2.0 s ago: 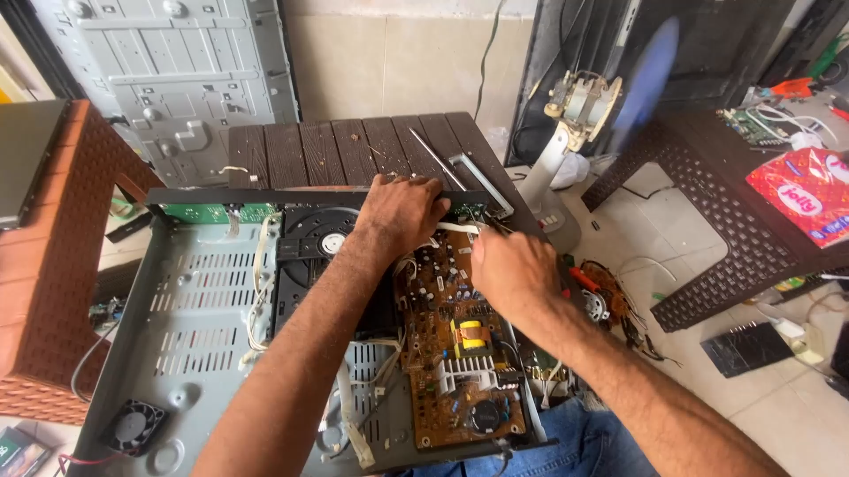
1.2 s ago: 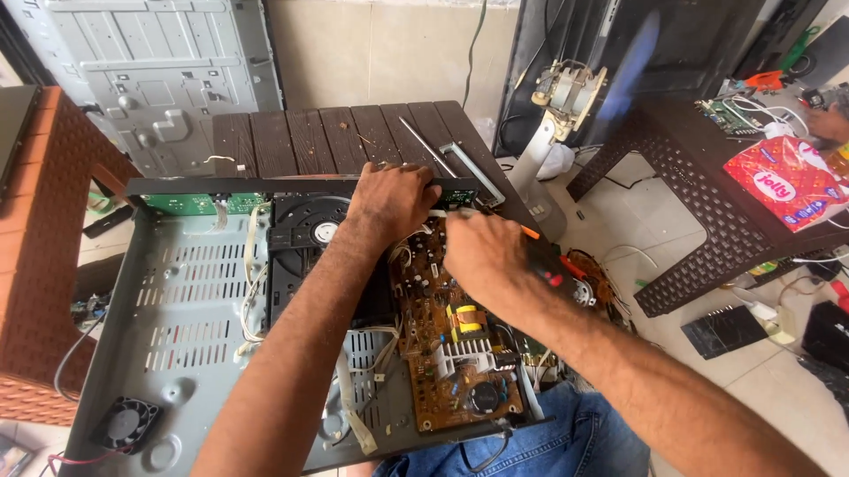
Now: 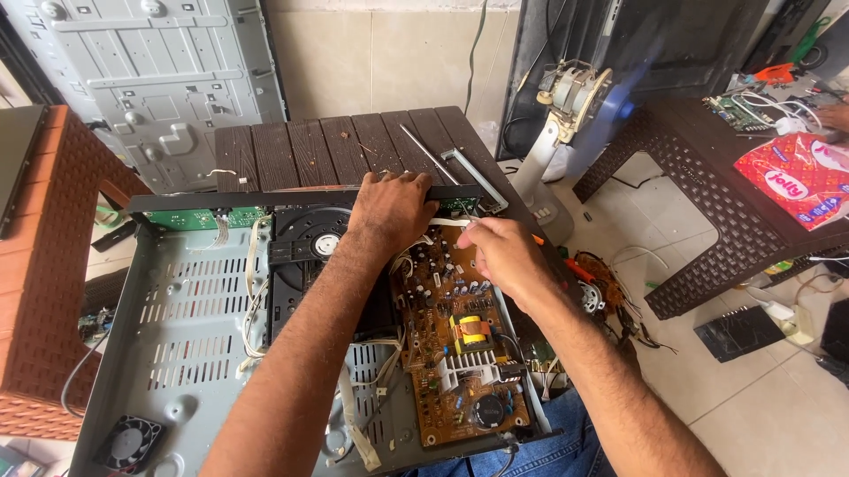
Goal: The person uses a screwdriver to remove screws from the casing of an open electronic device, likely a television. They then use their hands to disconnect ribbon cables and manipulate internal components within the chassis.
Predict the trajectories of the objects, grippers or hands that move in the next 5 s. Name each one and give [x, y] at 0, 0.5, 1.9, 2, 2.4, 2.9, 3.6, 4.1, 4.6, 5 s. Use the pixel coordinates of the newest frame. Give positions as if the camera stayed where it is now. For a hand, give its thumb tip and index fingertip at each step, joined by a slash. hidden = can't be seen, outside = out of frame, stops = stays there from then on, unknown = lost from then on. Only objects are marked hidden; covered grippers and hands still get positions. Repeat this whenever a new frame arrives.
small green-handled screwdriver: [478, 225] [475, 226] [473, 225] [473, 225] [466, 219] hidden hidden [473, 241] [467, 233] [459, 222]
left hand: [434, 205]/[425, 190] [433, 204]/[425, 190] [432, 204]/[427, 190] [433, 204]/[428, 191] [428, 203]/[425, 190] [425, 203]/[424, 190] [476, 201]/[450, 216] [462, 213]/[461, 220] [462, 208]/[460, 221] [446, 207]/[452, 219]
right hand: [473, 230]/[460, 245] [471, 240]/[473, 244] [468, 231]/[471, 239] [468, 229]/[469, 238] [465, 236]/[468, 249] [471, 247]/[475, 233] [477, 214]/[462, 223] [482, 226]/[463, 258] [467, 233]/[456, 255] [456, 238]/[455, 258]

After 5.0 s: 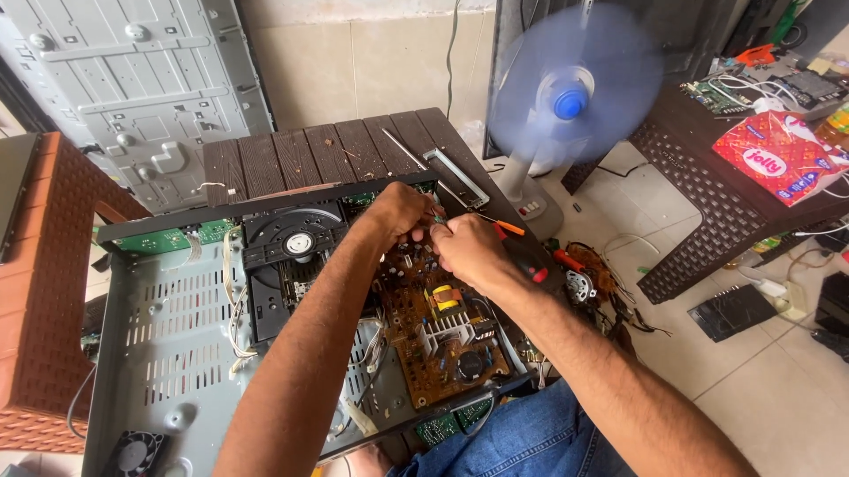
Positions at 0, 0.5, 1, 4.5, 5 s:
small green-handled screwdriver: [439, 220] [433, 209] [400, 216] hidden hidden
left hand: [427, 206]/[434, 218] [426, 207]/[430, 218] [426, 190]/[426, 204] [418, 176]/[406, 182] [417, 177]/[406, 183]
right hand: [436, 235]/[437, 255] [432, 233]/[444, 242] [519, 269]/[528, 251] unknown

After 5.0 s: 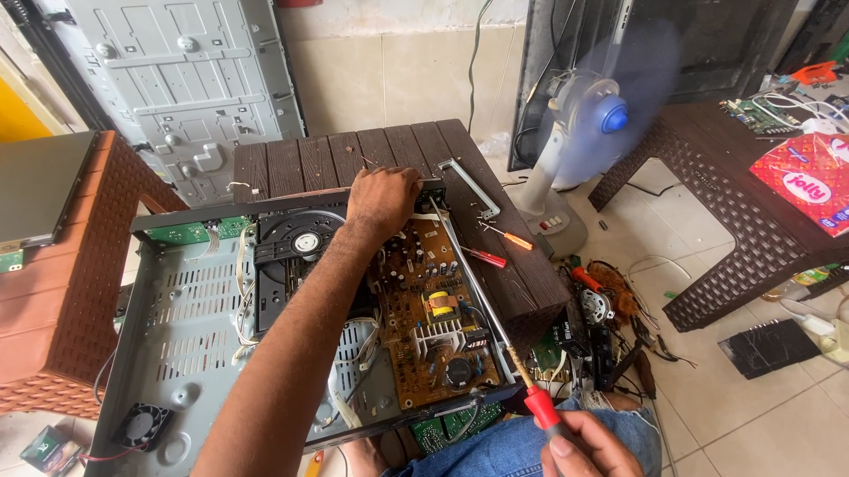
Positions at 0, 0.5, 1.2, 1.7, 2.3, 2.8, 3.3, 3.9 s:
small green-handled screwdriver: hidden hidden hidden [366, 161] [423, 174] stops

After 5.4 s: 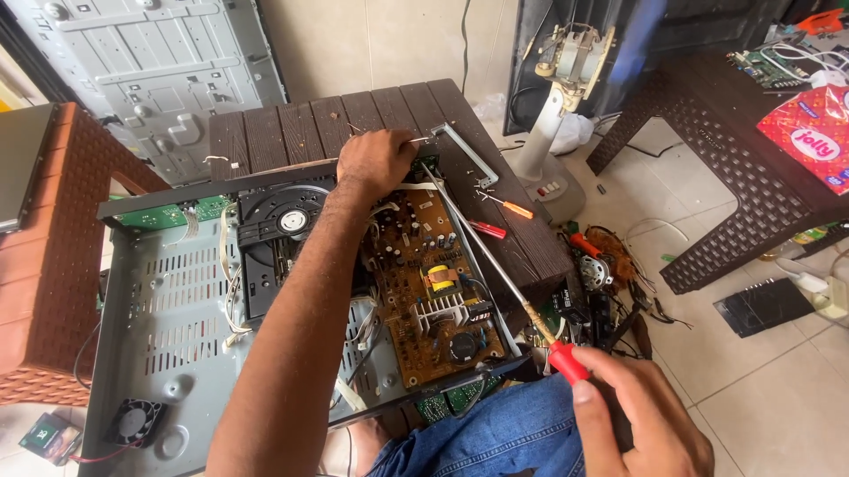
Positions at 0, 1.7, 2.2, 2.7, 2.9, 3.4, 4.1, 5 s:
long screwdriver with red and black handle: [527, 309] hidden hidden [494, 322] [492, 323] [481, 327] [483, 327] [471, 326]
small green-handled screwdriver: [417, 139] [378, 153] [375, 149] [376, 150] hidden hidden hidden [383, 156]
left hand: [416, 140]/[413, 149] [404, 192]/[381, 142] [381, 179]/[374, 137] [379, 179]/[376, 142] [379, 180]/[375, 142] [377, 178]/[375, 146] [380, 178]/[373, 144] [369, 169]/[382, 156]

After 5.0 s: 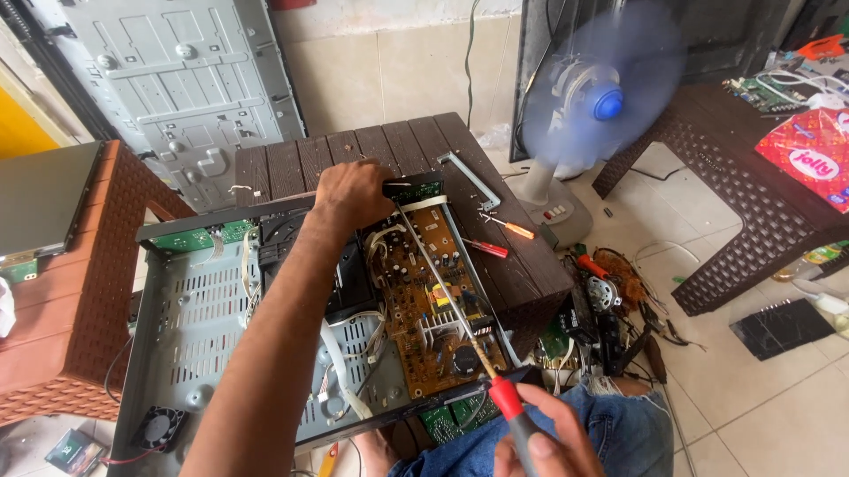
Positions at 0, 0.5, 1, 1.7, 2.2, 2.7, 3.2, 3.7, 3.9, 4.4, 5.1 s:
open DVD player chassis: [322, 314] [322, 313] [320, 312] [319, 317] [316, 317] [318, 318] [314, 314] [312, 315] [314, 311] [319, 316] [378, 301]
long screwdriver with red and black handle: [474, 341] [475, 339] [483, 338] [480, 344] [480, 343] [489, 344] [487, 343] [505, 362] [585, 343] [506, 269] [462, 234]
small green-handled screwdriver: [393, 183] [399, 186] [399, 188] [397, 188] [392, 194] [394, 195] [393, 193] [391, 192] [395, 192] [390, 194] [514, 205]
left hand: [380, 195]/[392, 183] [373, 193]/[389, 190] [398, 201]/[389, 193] [397, 193]/[384, 191] [391, 207]/[391, 173] [407, 202]/[387, 181] [403, 201]/[389, 180] [400, 198]/[388, 178] [402, 197]/[390, 179] [401, 193]/[389, 177] [501, 89]/[564, 145]
right hand: [539, 432]/[514, 387] [511, 442]/[500, 383] [530, 426]/[513, 369] [544, 439]/[530, 368] [519, 435]/[508, 370] [515, 427]/[501, 377] [517, 443]/[525, 380] [561, 475]/[557, 419] [629, 476]/[637, 434] [530, 332]/[536, 304] [617, 334]/[596, 271]

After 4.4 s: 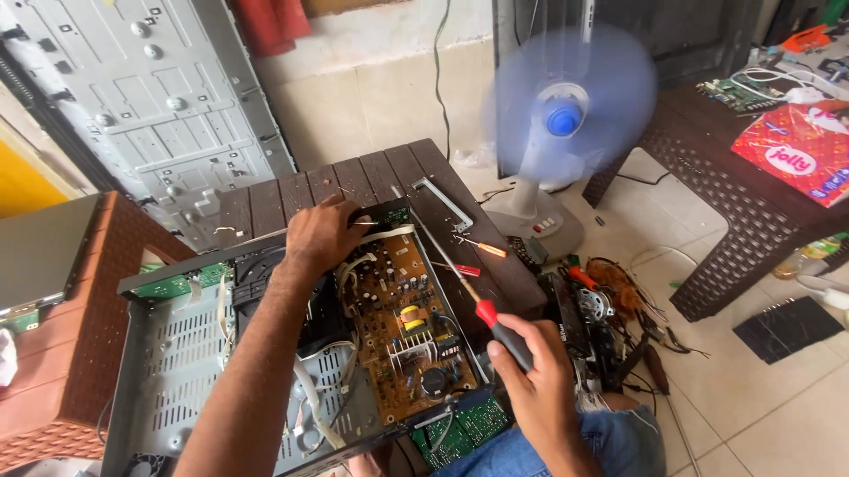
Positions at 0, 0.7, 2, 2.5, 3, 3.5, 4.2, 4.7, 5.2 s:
long screwdriver with red and black handle: [471, 290] [430, 257] stops
small green-handled screwdriver: [362, 224] [421, 239] [355, 264] [350, 263] [348, 261] [346, 258] [348, 252] [379, 249] [371, 254]
left hand: [372, 222]/[361, 207] [384, 140]/[472, 178] [283, 251]/[262, 238] [283, 249]/[263, 238] [283, 248]/[262, 238] [284, 248]/[263, 238] [279, 246]/[260, 231] [362, 285]/[358, 266] [362, 314]/[374, 280]
right hand: [494, 351]/[500, 323] [547, 352]/[538, 290] [359, 269]/[373, 277] [353, 269]/[364, 274] [352, 267]/[362, 281] [349, 266]/[359, 279] [356, 262]/[361, 269] [378, 271]/[387, 262] [371, 272]/[376, 260]

